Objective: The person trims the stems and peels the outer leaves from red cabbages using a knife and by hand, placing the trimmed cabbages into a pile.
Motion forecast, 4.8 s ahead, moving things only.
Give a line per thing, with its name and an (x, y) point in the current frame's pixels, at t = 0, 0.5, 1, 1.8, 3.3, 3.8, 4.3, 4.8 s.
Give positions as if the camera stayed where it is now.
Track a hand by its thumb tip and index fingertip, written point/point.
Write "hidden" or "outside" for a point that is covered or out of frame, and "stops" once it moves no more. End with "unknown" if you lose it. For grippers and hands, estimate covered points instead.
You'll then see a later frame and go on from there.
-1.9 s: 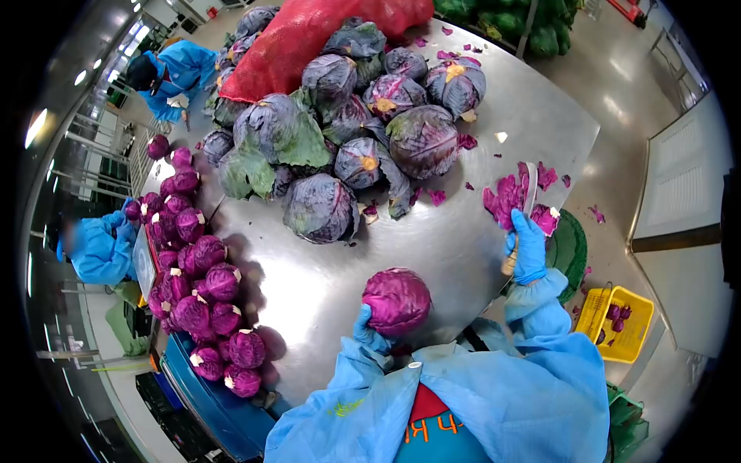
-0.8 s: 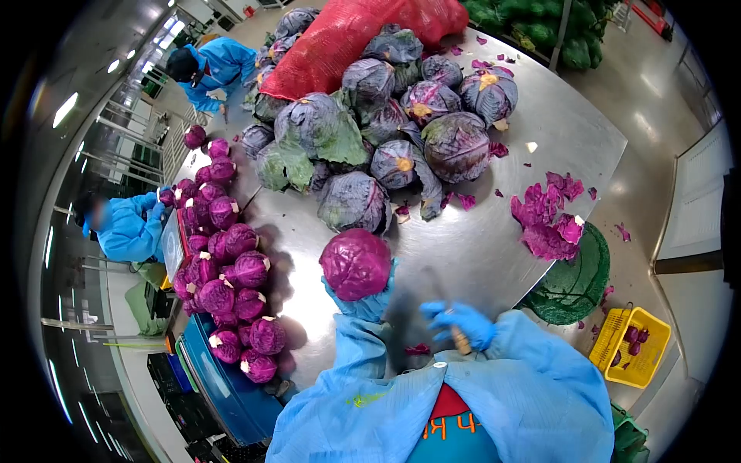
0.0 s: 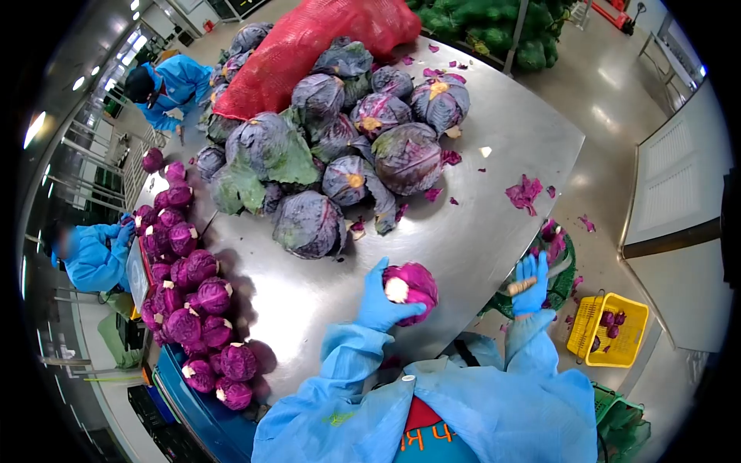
trimmed red cabbage: (410, 293) (433, 278) (438, 275) (435, 277) (435, 278) (434, 280) (428, 286) (429, 294)
curved knife with wooden handle: (533, 281) (449, 290) (453, 283) (450, 284) (443, 271) (456, 259) (444, 261) hidden
left hand: (422, 310)/(385, 262) (447, 300)/(415, 254) (456, 292)/(423, 249) (448, 300)/(417, 255) (450, 297)/(423, 254) (449, 298)/(420, 254) (461, 294)/(440, 254) (445, 306)/(420, 267)
right hand: (546, 263)/(541, 252) (452, 302)/(466, 303) (455, 294)/(473, 294) (456, 297)/(465, 297) (446, 276)/(451, 294) (446, 280)/(455, 276) (453, 287)/(454, 277) (493, 251)/(502, 253)

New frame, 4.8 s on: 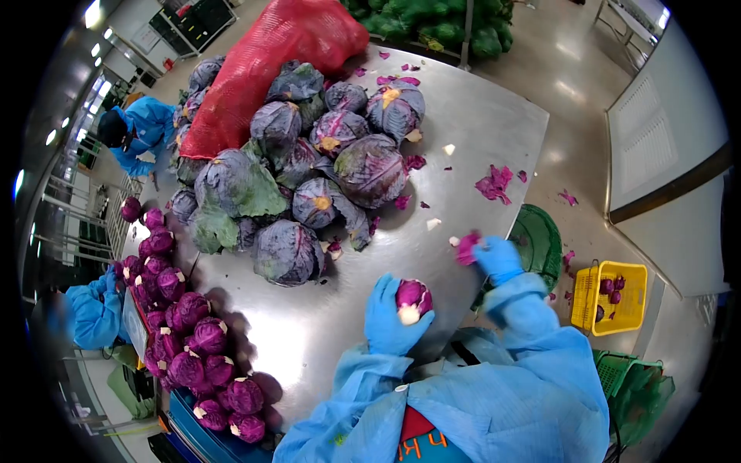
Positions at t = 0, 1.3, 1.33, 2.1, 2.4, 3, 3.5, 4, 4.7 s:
trimmed red cabbage: (411, 302) (405, 300) (405, 300) (399, 294) (397, 295) (383, 314) (392, 307) (385, 311) (376, 311)
curved knife with wooden handle: hidden (422, 284) (422, 284) (471, 270) (455, 258) (424, 235) (407, 274) (419, 279) (393, 280)
purple cabbage leaf with white base: (467, 248) (500, 215) stops
torn purple cabbage leaf: hidden hidden hidden (444, 293) (435, 281) (413, 246) (404, 253) stops
left hand: (430, 312)/(397, 278) (419, 322)/(391, 268) (419, 322)/(391, 268) (413, 313)/(379, 264) (413, 318)/(373, 269) (389, 348)/(360, 290) (408, 329)/(372, 287) (395, 331)/(372, 284) (379, 324)/(357, 281)
right hand: (472, 247)/(481, 247) (422, 301)/(419, 281) (423, 300)/(419, 281) (460, 293)/(467, 283) (421, 310)/(432, 265) (427, 252)/(428, 232) (404, 297)/(406, 291) (433, 290)/(433, 283) (388, 289)/(385, 281)

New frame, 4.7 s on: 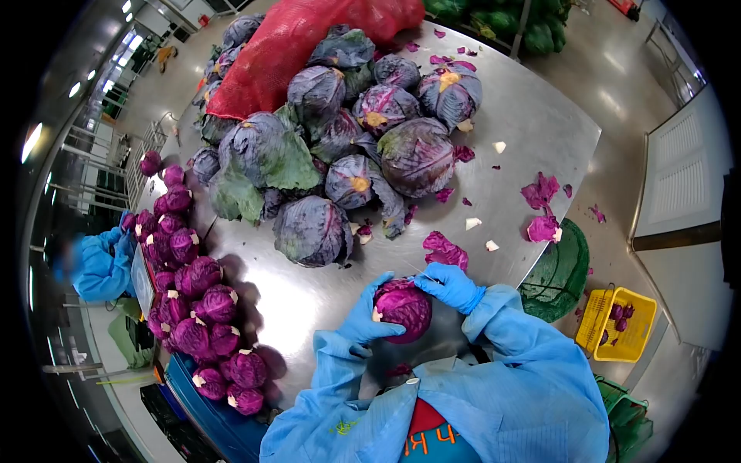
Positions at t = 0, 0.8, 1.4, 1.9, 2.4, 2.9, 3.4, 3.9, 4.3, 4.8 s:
trimmed red cabbage: (402, 310) (370, 318) (381, 292) (429, 302) (432, 295) (436, 293) (343, 319) (343, 360) (357, 390) (319, 371)
curved knife with wooden handle: (424, 279) (520, 239) (522, 253) (497, 268) (465, 285) (457, 267) (492, 264) (401, 282) (324, 351) (303, 343)
torn purple cabbage leaf: (445, 250) (445, 250) (533, 263) hidden hidden hidden hidden hidden hidden hidden
left hand: (403, 326)/(386, 275) (338, 330)/(361, 302) (356, 302)/(369, 278) (441, 329)/(412, 276) (446, 322)/(410, 271) (451, 316)/(417, 268) (330, 317)/(351, 284) (304, 353)/(348, 321) (331, 391)/(369, 355) (313, 385)/(302, 353)
right hand: (417, 288)/(414, 278) (499, 241)/(503, 232) (509, 241)/(523, 225) (540, 281)/(544, 267) (452, 296)/(453, 271) (453, 295)/(457, 286) (474, 273)/(469, 269) (391, 313)/(392, 304) (335, 374)/(339, 362) (294, 353)/(300, 346)

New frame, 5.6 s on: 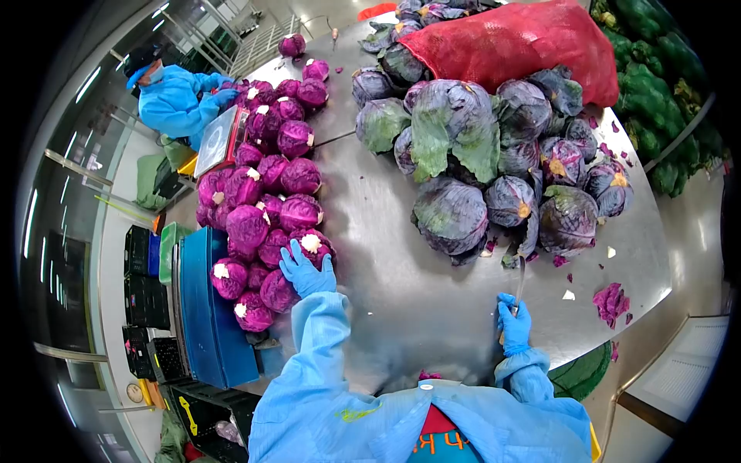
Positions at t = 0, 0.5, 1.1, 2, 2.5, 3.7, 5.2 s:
trimmed red cabbage: (311, 252) (306, 253) (306, 253) (306, 253) (306, 253) (314, 259) (444, 298)
curved knife with wooden handle: (518, 295) (516, 297) (519, 294) (524, 325) (538, 317) (552, 302) hidden
untrimmed cabbage with green outer leaf: (383, 124) (383, 124) (359, 129) (489, 337) (502, 323) (510, 316) (506, 330)
left hand: (329, 258)/(291, 240) (360, 201)/(325, 170) (346, 114)/(342, 111) (444, 322)/(465, 314) (509, 336)/(520, 327) (321, 235)/(316, 230) (457, 314)/(429, 260)
right hand: (501, 305)/(503, 296) (500, 304)/(501, 295) (501, 303)/(502, 296) (504, 362)/(520, 312) (502, 349)/(545, 313) (518, 336)/(550, 301) (575, 310)/(598, 298)

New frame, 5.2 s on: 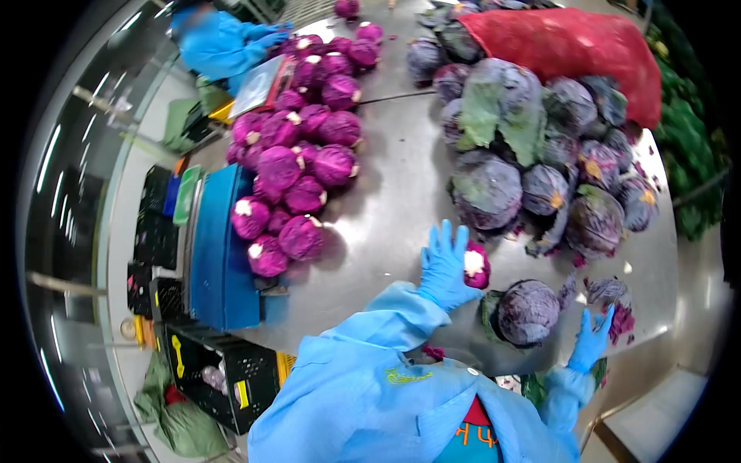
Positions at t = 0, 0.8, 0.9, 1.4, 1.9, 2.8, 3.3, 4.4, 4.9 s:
trimmed red cabbage: (469, 267) (467, 254) (467, 254) (467, 254) (496, 299) (521, 324) (522, 323) (524, 323) (518, 322)
curved knife with wooden handle: hidden hidden hidden hidden (559, 324) (523, 338) (524, 322) (554, 316) (547, 307)
untrimmed cabbage with green outer leaf: (522, 313) (612, 188) (606, 171) (587, 171) stops
dark outer cabbage leaf: (608, 293) (602, 265) stops
left hand: (477, 288)/(460, 227) (615, 219)/(583, 154) (603, 202)/(575, 147) (471, 278)/(452, 228) (482, 277)/(494, 278) (514, 345)/(520, 292) (519, 342)/(525, 299) (520, 347)/(527, 294) (533, 346)/(547, 310)
right hand: (587, 313)/(610, 306) (639, 198)/(630, 191) (625, 175)/(624, 170) (615, 199)/(621, 189) (551, 324)/(542, 319) (523, 350)/(528, 356) (530, 334)/(521, 341) (534, 331)/(546, 319) (538, 336)/(541, 333)

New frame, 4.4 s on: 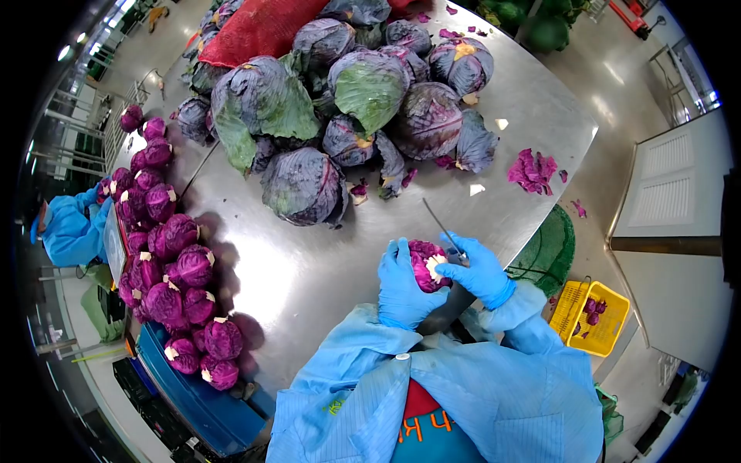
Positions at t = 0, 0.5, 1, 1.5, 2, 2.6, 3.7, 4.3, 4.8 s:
trimmed red cabbage: (424, 267) (420, 269) (401, 277) (405, 269) (405, 270) (407, 271) (401, 273) (379, 267) (385, 265)
curved knife with wooden handle: (448, 236) (439, 231) (483, 228) (413, 249) (481, 223) (442, 272) hidden (389, 252) (405, 251)
left hand: (443, 287)/(402, 242) (459, 272)/(438, 236) (415, 284)/(374, 247) (419, 299)/(382, 238) (416, 296)/(377, 240) (412, 298)/(379, 237) (411, 303)/(386, 234) (397, 273)/(350, 251) (406, 275)/(360, 243)
right hand: (437, 268)/(445, 244) (453, 262)/(456, 255) (490, 249)/(489, 241) (418, 282)/(411, 244) (473, 240)/(480, 225) (443, 277)/(441, 254) (478, 206)/(488, 175) (399, 260)/(392, 238) (404, 260)/(398, 241)

